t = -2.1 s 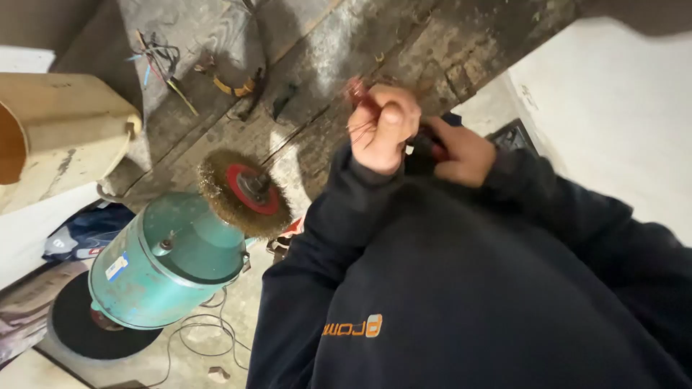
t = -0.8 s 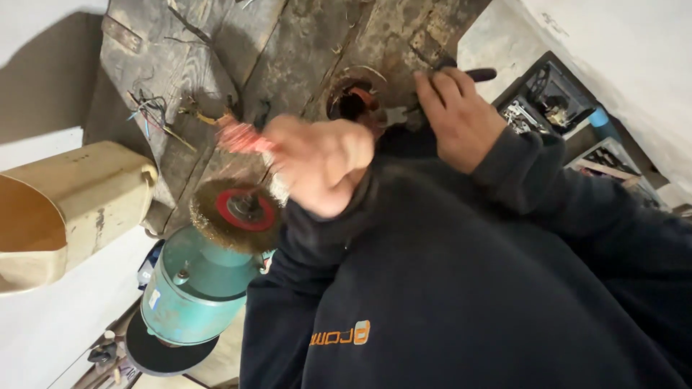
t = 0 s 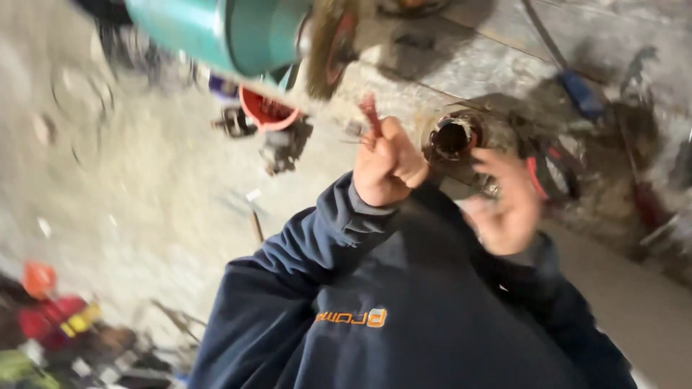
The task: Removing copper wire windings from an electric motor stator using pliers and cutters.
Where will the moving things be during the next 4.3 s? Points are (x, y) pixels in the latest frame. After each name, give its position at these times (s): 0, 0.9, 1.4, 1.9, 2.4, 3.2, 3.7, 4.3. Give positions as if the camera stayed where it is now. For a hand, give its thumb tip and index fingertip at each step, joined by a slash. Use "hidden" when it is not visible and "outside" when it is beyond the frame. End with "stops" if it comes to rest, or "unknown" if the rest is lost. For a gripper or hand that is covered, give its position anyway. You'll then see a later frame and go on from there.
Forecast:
red and black pliers: (544, 168) (544, 168) (544, 168) (544, 168) (544, 168) (544, 168) (544, 168) outside
small round motor stator: (458, 138) (458, 138) (458, 138) (458, 138) (458, 138) (458, 138) (458, 138) (605, 68)
copper wire bundle: (371, 117) (422, 214) (404, 196) (357, 189) (371, 204) hidden hidden hidden
left hand: (375, 143)/(386, 155) (417, 238)/(441, 221) (414, 207)/(431, 162) (361, 188)/(360, 155) (353, 185)/(356, 177) (350, 118)/(348, 110) (446, 161)/(455, 146) (573, 118)/(632, 58)
right hand: (468, 194)/(486, 153) (417, 229)/(422, 232) (398, 203)/(419, 196) (359, 200)/(371, 174) (375, 180)/(384, 206) (533, 213)/(544, 205) (604, 153)/(610, 140) (679, 100)/outside

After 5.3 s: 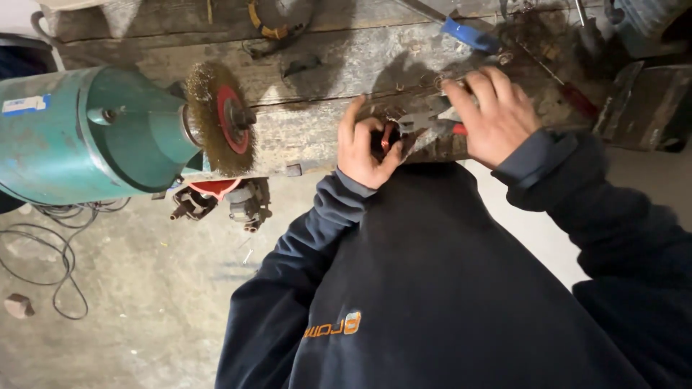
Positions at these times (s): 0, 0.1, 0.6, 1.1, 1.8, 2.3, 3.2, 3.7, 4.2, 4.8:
red and black pliers: (449, 113) (451, 108) (428, 93) (431, 121) (431, 106) (439, 126) (433, 166) (436, 174) (436, 159) (434, 175)
small round motor stator: (394, 134) (388, 131) (378, 127) (385, 132) (380, 131) (388, 132) (396, 140) (397, 148) (395, 147) (388, 141)
frayed copper wire bundle: (387, 136) (388, 132) (392, 134) (396, 136) (389, 132) (400, 132) (402, 144) (399, 158) (399, 154) (393, 154)
left hand: (395, 144)/(377, 125) (395, 143)/(380, 135) (388, 141)/(381, 126) (403, 144)/(372, 124) (398, 146)/(390, 138) (398, 147)/(389, 138) (403, 162)/(395, 154) (407, 170)/(382, 142) (409, 171)/(393, 108) (403, 164)/(392, 141)
right hand: (465, 116)/(451, 83) (464, 105)/(442, 77) (421, 96)/(410, 69) (434, 120)/(431, 94) (437, 93)/(439, 77) (441, 133)/(434, 107) (460, 188)/(412, 183) (443, 201)/(426, 171) (447, 166)/(449, 137) (452, 200)/(428, 171)

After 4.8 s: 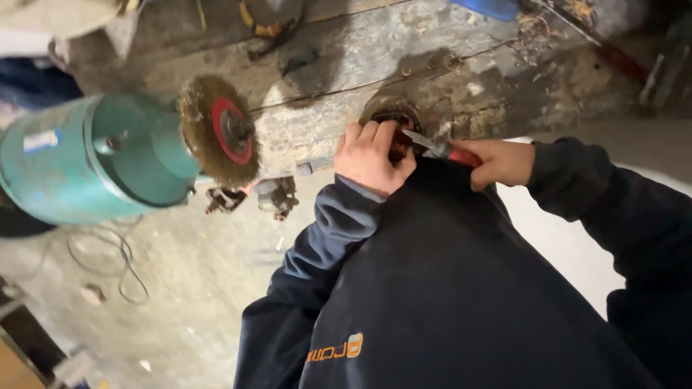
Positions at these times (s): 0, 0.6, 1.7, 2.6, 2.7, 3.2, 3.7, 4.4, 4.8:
red and black pliers: (452, 153) (449, 154) (473, 175) (500, 170) (499, 167) (452, 90) (427, 70) (445, 99) (442, 70)
small round motor stator: (391, 128) (398, 124) (405, 115) (358, 102) (359, 102) (382, 111) (381, 102) (376, 107) (377, 110)
frayed copper wire bundle: (403, 136) (405, 131) (408, 127) (345, 116) (347, 110) (349, 73) (353, 66) (352, 74) (357, 87)
left hand: (408, 151)/(395, 127) (411, 138)/(403, 134) (408, 154)/(405, 147) (369, 115)/(364, 107) (376, 120)/(373, 112) (394, 86)/(385, 76) (395, 79)/(387, 70) (384, 76)/(388, 64) (398, 83)/(394, 76)
right hand: (470, 181)/(445, 150) (473, 176)/(433, 167) (486, 207)/(452, 167) (486, 186)/(480, 163) (478, 191)/(476, 171) (464, 98)/(450, 51) (449, 66)/(419, 21) (452, 122)/(434, 97) (443, 76)/(423, 37)

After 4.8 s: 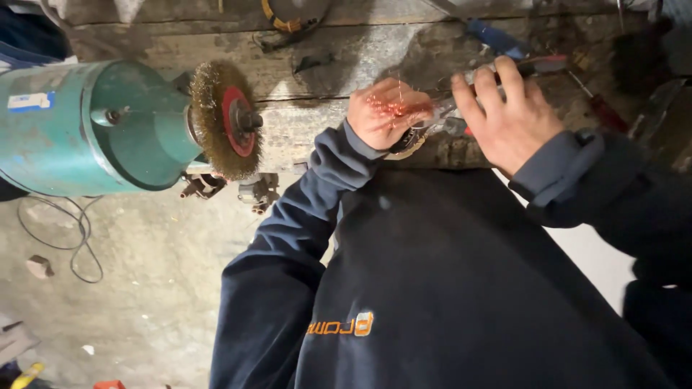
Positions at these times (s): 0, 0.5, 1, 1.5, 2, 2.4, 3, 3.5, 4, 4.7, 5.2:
red and black pliers: (470, 106) (462, 116) (454, 126) (455, 118) (452, 107) (450, 117) (443, 121) (446, 110) (471, 116) (474, 95) (474, 95)
small round motor stator: (405, 134) (410, 128) (405, 128) (404, 126) (402, 118) (401, 126) (411, 125) (399, 127) (398, 134) (360, 138) (360, 143)
frayed copper wire bundle: (390, 109) (383, 113) (373, 104) (367, 105) (357, 96) (366, 102) (373, 105) (363, 50) (390, 15) (256, 167) (347, 111)
left hand: (429, 112)/(428, 105) (425, 108)/(419, 100) (407, 102)/(411, 95) (401, 98)/(409, 88) (384, 87)/(393, 79) (403, 98)/(406, 87) (418, 103)/(419, 96) (390, 64)/(407, 76) (382, 42)/(413, 64) (256, 187)/(292, 185) (387, 138)/(357, 104)
right hand: (470, 111)/(459, 74) (474, 119)/(468, 86) (476, 141)/(454, 90) (468, 132)/(449, 96) (470, 104)/(459, 69) (462, 132)/(444, 86) (450, 136)/(436, 98) (466, 115)/(443, 80) (481, 134)/(460, 84) (375, 120)/(375, 81) (402, 85)/(405, 111)

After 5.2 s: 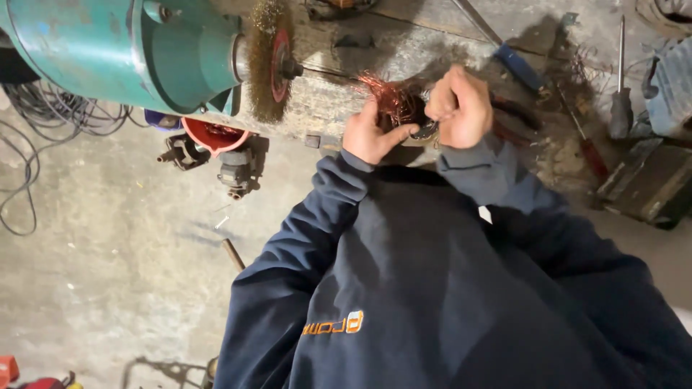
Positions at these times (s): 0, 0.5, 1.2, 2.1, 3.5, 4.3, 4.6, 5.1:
small round motor stator: (416, 113) (427, 110) (376, 113) stops
frayed copper wire bundle: (384, 95) (380, 93) (349, 153) (300, 217) (272, 222) (282, 205) (278, 202) (280, 215)
left hand: (416, 130)/(394, 91) (407, 123)/(391, 93) (364, 160)/(366, 139) (284, 191)/(268, 182) (264, 202)/(281, 220) (266, 205)/(265, 191) (278, 212)/(267, 197) (271, 220)/(259, 212)
right hand: (457, 74)/(448, 103) (593, 98)/(551, 148) (360, 139)/(358, 110) (306, 232)/(283, 182) (275, 201)/(256, 194) (287, 216)/(293, 211) (282, 213)/(281, 208) (290, 227)/(282, 201)

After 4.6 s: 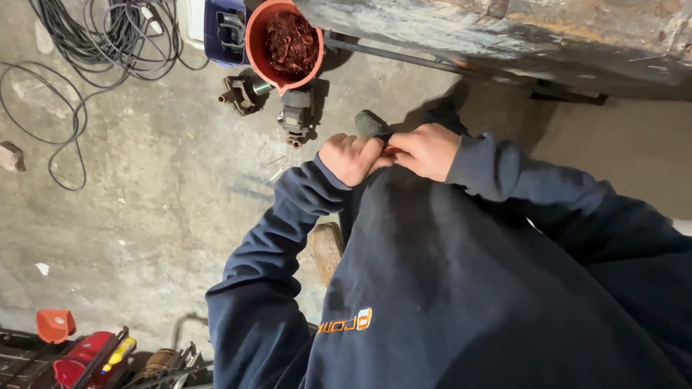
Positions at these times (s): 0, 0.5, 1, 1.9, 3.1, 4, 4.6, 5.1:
small round motor stator: outside outside outside outside outside (636, 60) (626, 56) (582, 37)
frayed copper wire bundle: (389, 149) (402, 163) (397, 151) (406, 158) hidden hidden hidden hidden
left hand: (391, 160)/(377, 143) (391, 169)/(373, 160) (396, 166)/(387, 156) (389, 163)/(398, 172) (417, 150)/(419, 140) (554, 89)/(587, 31) (589, 73)/(609, 61) outside
right hand: (394, 162)/(391, 157) (416, 178)/(404, 147) (409, 159)/(411, 146) (418, 159)/(417, 147) (468, 148)/(469, 132) (506, 183)/(504, 174) (511, 182)/(506, 173) (515, 189)/(513, 181)

